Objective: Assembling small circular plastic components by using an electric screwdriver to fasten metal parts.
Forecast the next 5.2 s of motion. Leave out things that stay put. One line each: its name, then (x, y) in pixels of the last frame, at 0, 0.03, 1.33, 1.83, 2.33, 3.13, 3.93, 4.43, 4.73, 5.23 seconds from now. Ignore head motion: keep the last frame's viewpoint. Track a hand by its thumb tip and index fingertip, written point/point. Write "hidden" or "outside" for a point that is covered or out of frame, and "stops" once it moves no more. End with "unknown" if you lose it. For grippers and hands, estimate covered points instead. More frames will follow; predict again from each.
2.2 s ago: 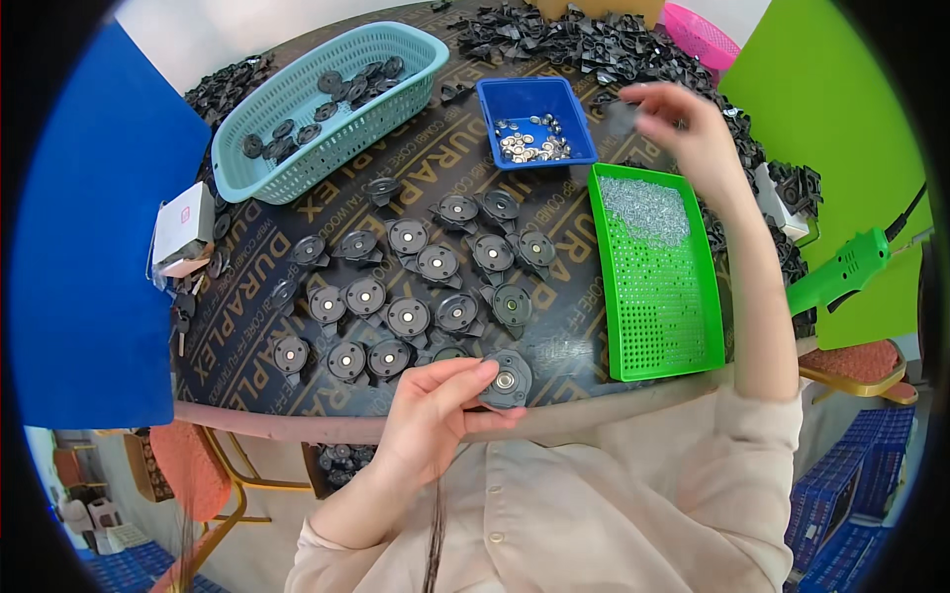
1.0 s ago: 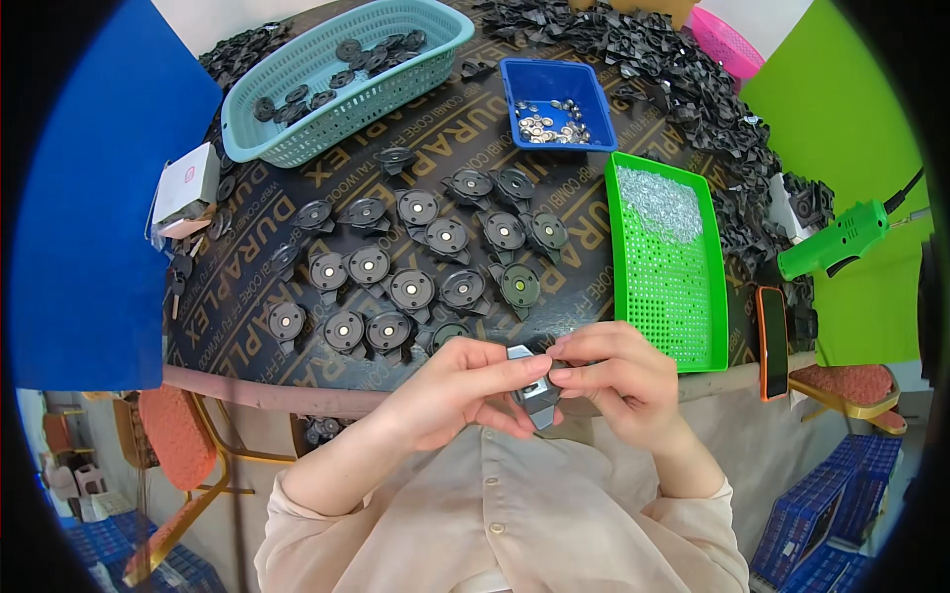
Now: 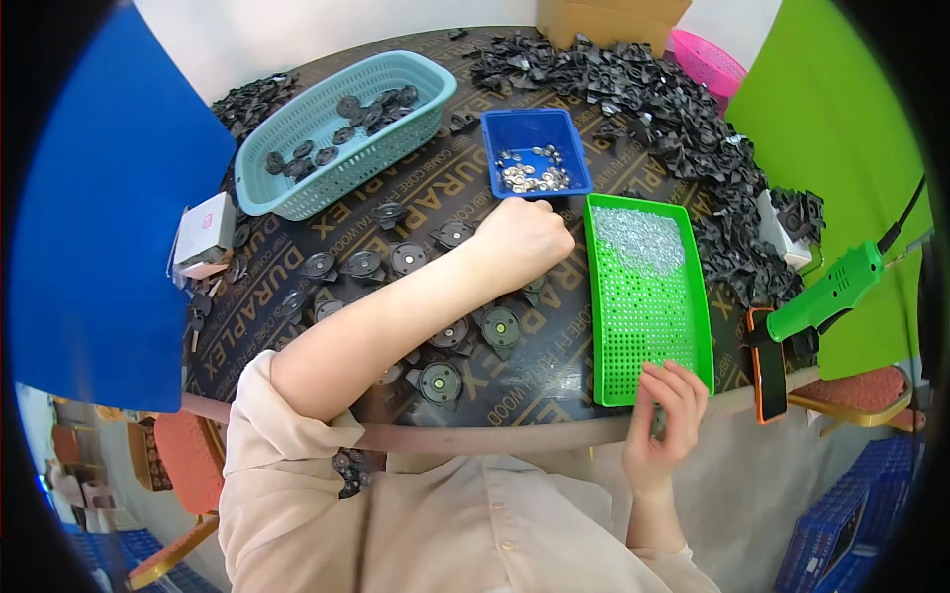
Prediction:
round black plastic disc: hidden hidden hidden hidden hidden hidden (497, 354) (521, 359) (516, 358) (519, 370)
left hand: (544, 247)/(540, 243) (543, 247)/(539, 244) (412, 138)/(411, 101) (385, 113)/(381, 99) (372, 84)/(362, 77) (603, 407)/(594, 361) (474, 329)/(511, 336) (478, 340)/(503, 347) (483, 353)/(499, 353) (484, 369)/(507, 358)
right hand: (640, 385)/(642, 374) (647, 387)/(647, 377) (687, 393)/(709, 383) (681, 390)/(685, 385) (677, 382)/(677, 381) (552, 169)/(538, 165) (518, 291)/(522, 284) (535, 337)/(528, 315) (697, 226)/(686, 201) (685, 218)/(692, 199)

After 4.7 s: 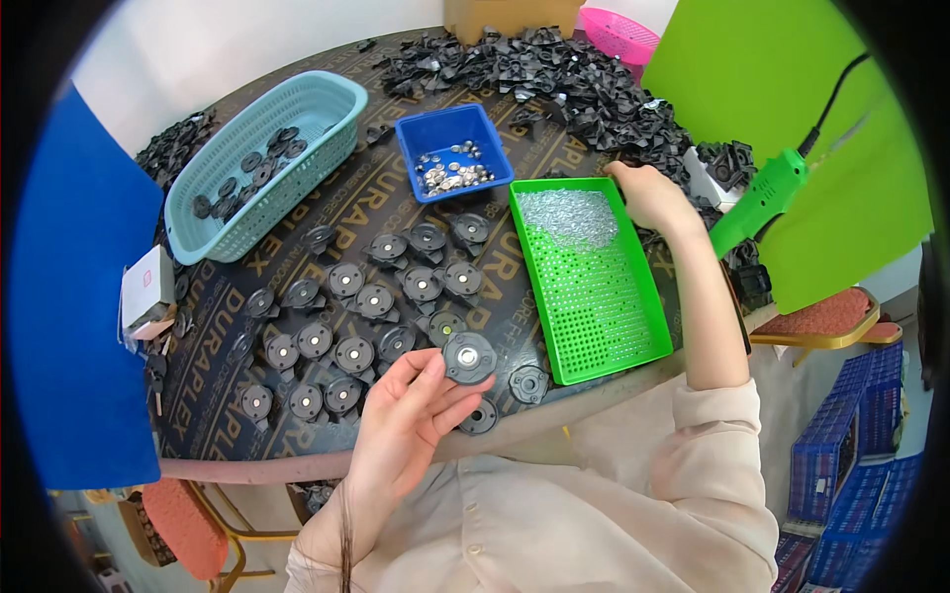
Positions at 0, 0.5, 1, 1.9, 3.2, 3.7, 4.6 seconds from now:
round black plastic disc: (469, 357) (476, 368) (497, 375) (498, 405) (484, 316) stops
angular black plastic bracket: hidden (616, 167) (507, 369) (498, 398) hidden hidden hidden
round black plastic disc: (478, 417) (478, 417) hidden hidden (479, 413) (488, 389) (481, 399)
left hand: (434, 359)/(451, 356) (439, 375)/(460, 359) (459, 379)/(478, 370) (467, 396)/(472, 395) (485, 435)/(474, 397) (459, 383)/(491, 381) (448, 399)/(473, 378)
right hand: (627, 194)/(612, 172) (613, 189)/(617, 170) (520, 388)/(527, 340) (513, 407)/(515, 371) (454, 145)/(465, 138) (516, 395)/(508, 384) (634, 209)/(635, 196)

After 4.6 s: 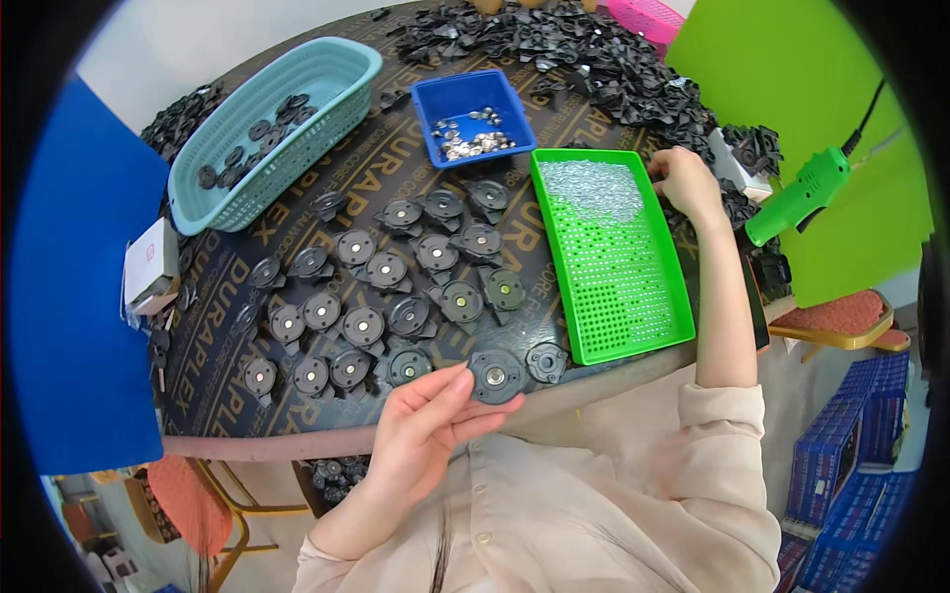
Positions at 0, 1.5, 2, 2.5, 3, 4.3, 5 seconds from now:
round black plastic disc: (496, 377) (489, 376) (326, 420) (288, 407) stops
round black plastic disc: (546, 362) (546, 362) (546, 362) (546, 362) hidden (487, 362) (490, 366)
left hand: (461, 376)/(487, 355) (456, 369)/(477, 358) (330, 455)/(326, 434) (281, 447)/(286, 417) (549, 380)/(563, 344) (454, 358)/(478, 353) (458, 372)/(476, 363)
right hand: (655, 187)/(655, 173) (511, 372)/(500, 346) (492, 319)/(460, 242) (473, 152)/(456, 132) (470, 125)/(475, 118) (666, 192)/(656, 178) (634, 245)/(638, 219)

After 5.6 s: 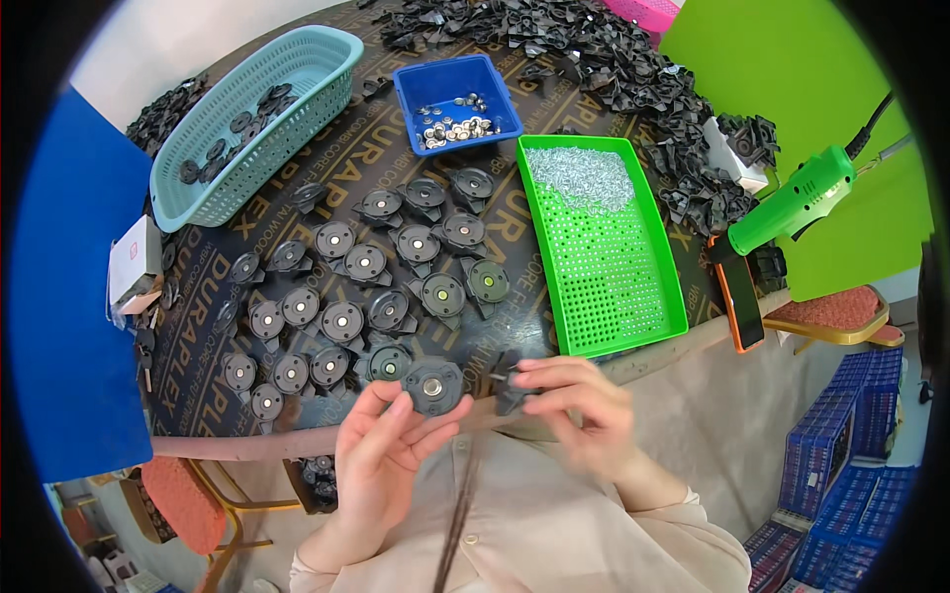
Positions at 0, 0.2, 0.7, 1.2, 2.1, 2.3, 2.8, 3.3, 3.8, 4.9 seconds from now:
green electric screwdriver: (794, 200) (794, 200) (794, 200) (794, 200) (825, 272) (835, 299) (823, 341) (773, 276) (771, 298) (782, 332)
round black plastic disc: (433, 387) (476, 386) (500, 393) (520, 404) (526, 390) stops
angular black plastic bracket: (509, 382) (547, 378) (506, 385) (520, 417) (536, 371) (537, 371) (540, 372) (537, 371) hidden hidden
left hand: (394, 399)/(406, 387) (445, 392)/(458, 381) (465, 383)/(489, 376) (506, 427)/(509, 397) (526, 415)/(527, 393) (526, 417)/(533, 389) (532, 419)/(539, 388) (530, 419)/(535, 389) (532, 421)/(534, 389) (520, 416)/(529, 391)
right hand: (540, 406)/(536, 406) (564, 395)/(591, 401) (537, 395)/(550, 404) (544, 408)/(541, 387) (829, 279)/(798, 212) (843, 292)/(818, 245) (864, 327)/(843, 296) (758, 247)/(754, 232) (785, 265)/(774, 246) (807, 310)/(793, 276)

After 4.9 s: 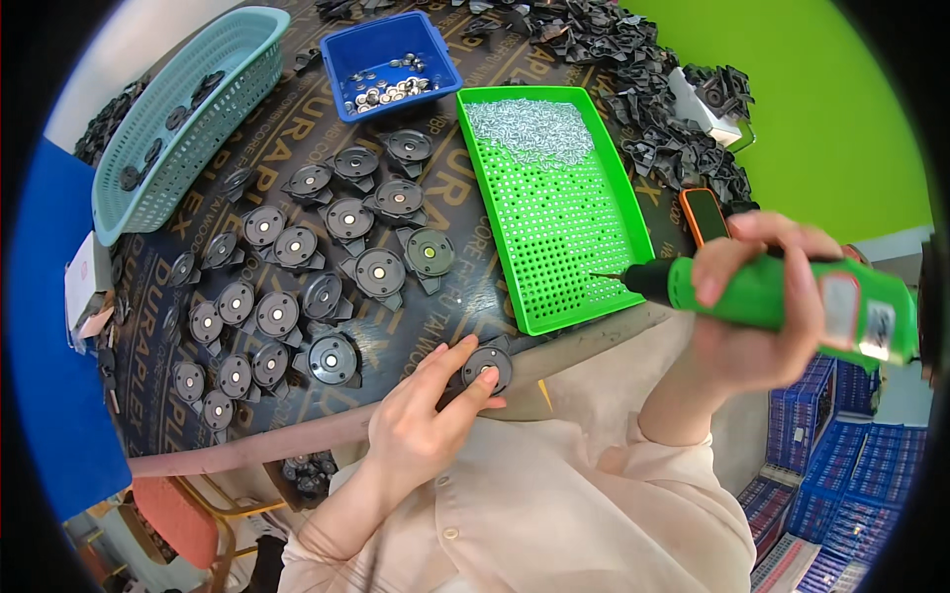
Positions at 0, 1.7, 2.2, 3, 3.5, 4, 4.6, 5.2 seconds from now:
green electric screwdriver: (781, 298) (540, 467) (781, 324) (773, 284) (681, 459) (642, 457) (754, 420) (784, 274)
black plastic disc and bracket assembly: (332, 360) (332, 360) (332, 360) (332, 360) (332, 360) (332, 360) (332, 360) (451, 394)
left hand: (483, 399)/(489, 372) (496, 399)/(489, 370) (489, 398)/(493, 371) (488, 397)/(491, 369) (492, 396)/(491, 368) (490, 397)/(493, 370) (323, 490)/(302, 464) (424, 424)/(446, 401)
right hand: (810, 273)/(792, 232) (665, 467)/(670, 398) (816, 306)/(801, 254) (790, 251)/(778, 213) (703, 465)/(709, 410) (660, 465)/(673, 416) (825, 383)/(820, 327) (779, 235)/(761, 201)

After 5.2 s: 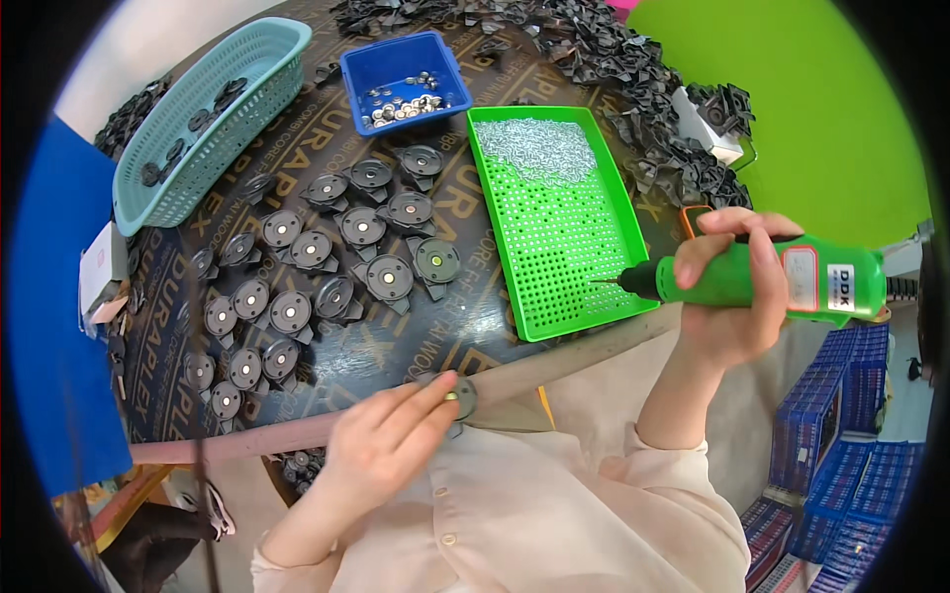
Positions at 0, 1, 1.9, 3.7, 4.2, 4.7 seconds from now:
green electric screwdriver: (763, 276) (751, 262) (708, 367) (712, 427) (756, 298) (753, 390)
black plastic disc and bracket assembly: (451, 396) (498, 373) stops
left hand: (425, 425)/(447, 402) (500, 406)/(509, 374) (501, 398)/(503, 373) stops
right hand: (765, 243)/(748, 212) (747, 226)/(726, 204) (663, 385)/(653, 339) (679, 452)/(686, 406) (756, 267)/(742, 239) (808, 393)/(799, 333)

